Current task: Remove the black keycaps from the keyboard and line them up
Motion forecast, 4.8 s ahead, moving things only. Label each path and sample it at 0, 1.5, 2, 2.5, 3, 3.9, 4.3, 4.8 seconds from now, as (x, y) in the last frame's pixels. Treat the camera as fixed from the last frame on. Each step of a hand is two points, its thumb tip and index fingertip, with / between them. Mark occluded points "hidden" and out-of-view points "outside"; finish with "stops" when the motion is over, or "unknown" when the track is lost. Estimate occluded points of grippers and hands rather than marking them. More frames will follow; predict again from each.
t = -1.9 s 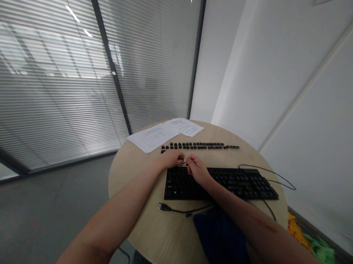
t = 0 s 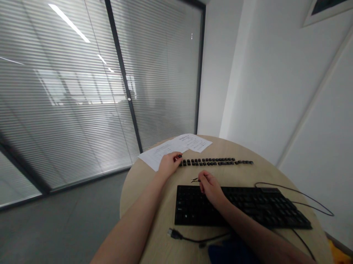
black keycap: (178, 157) (176, 157) (182, 164) (183, 169) (182, 169) (180, 168) stops
left hand: (181, 159)/(182, 156) (178, 160)/(179, 156) (182, 167)/(185, 164) (181, 170)/(184, 168) (176, 167)/(180, 163) (182, 170)/(182, 168) (179, 170)/(179, 168) (172, 168)/(173, 165)

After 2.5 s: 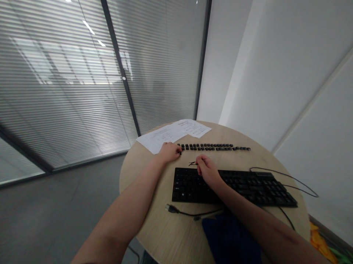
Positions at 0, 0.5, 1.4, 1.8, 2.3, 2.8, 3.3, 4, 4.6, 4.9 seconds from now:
left hand: (178, 154)/(181, 152) (173, 151)/(178, 147) (179, 153)/(179, 152) (176, 153)/(176, 152) (169, 151)/(170, 149) (169, 154)/(170, 152) (169, 142)/(170, 142) (193, 164)/(189, 167) stops
right hand: (196, 158)/(197, 164) (196, 158)/(197, 164) (196, 158)/(197, 164) (196, 158)/(197, 164) (196, 158)/(197, 164) (196, 158)/(197, 164) (197, 157)/(197, 164) (195, 157)/(197, 171) (193, 160)/(197, 176) (194, 160)/(197, 175)

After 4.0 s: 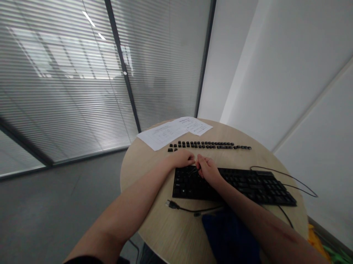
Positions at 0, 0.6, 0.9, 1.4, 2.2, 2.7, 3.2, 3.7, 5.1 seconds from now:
right hand: (196, 155)/(198, 168) (194, 158)/(197, 174) (195, 158)/(197, 173) (195, 155)/(197, 170) (194, 154)/(198, 169) (192, 161)/(197, 174) (196, 157)/(198, 172) (198, 156)/(199, 171) (198, 156)/(200, 171)

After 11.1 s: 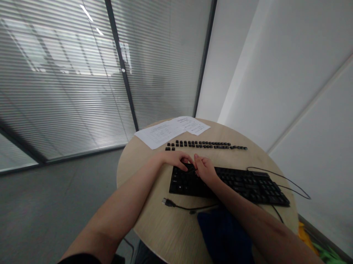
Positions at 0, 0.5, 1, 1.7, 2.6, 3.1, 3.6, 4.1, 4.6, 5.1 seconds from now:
right hand: (194, 154)/(197, 169) (195, 152)/(198, 167) (195, 152)/(198, 167) (195, 152)/(198, 168) (195, 153)/(198, 168) (194, 154)/(197, 169) (192, 156)/(195, 170) (189, 161)/(188, 169) (190, 158)/(190, 167) (194, 154)/(195, 165)

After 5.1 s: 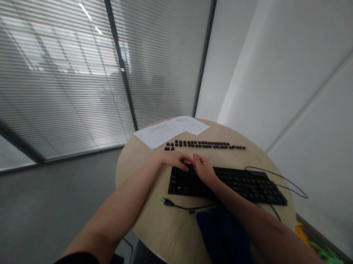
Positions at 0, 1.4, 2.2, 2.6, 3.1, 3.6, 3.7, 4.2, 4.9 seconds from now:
wire keycap puller: (195, 163) (205, 156) (203, 156) (202, 157) (201, 158) stops
black keycap: (189, 166) (191, 155) (184, 144) (181, 144) (182, 150) (177, 150) stops
left hand: (187, 173)/(194, 167) (195, 161)/(195, 158) (187, 148)/(189, 145) (183, 148)/(185, 145) (181, 152)/(182, 149) (177, 153)/(178, 149) stops
right hand: (194, 154)/(195, 165) (206, 147)/(205, 156) (205, 148)/(204, 157) (204, 148)/(202, 157) (202, 148)/(201, 158) stops

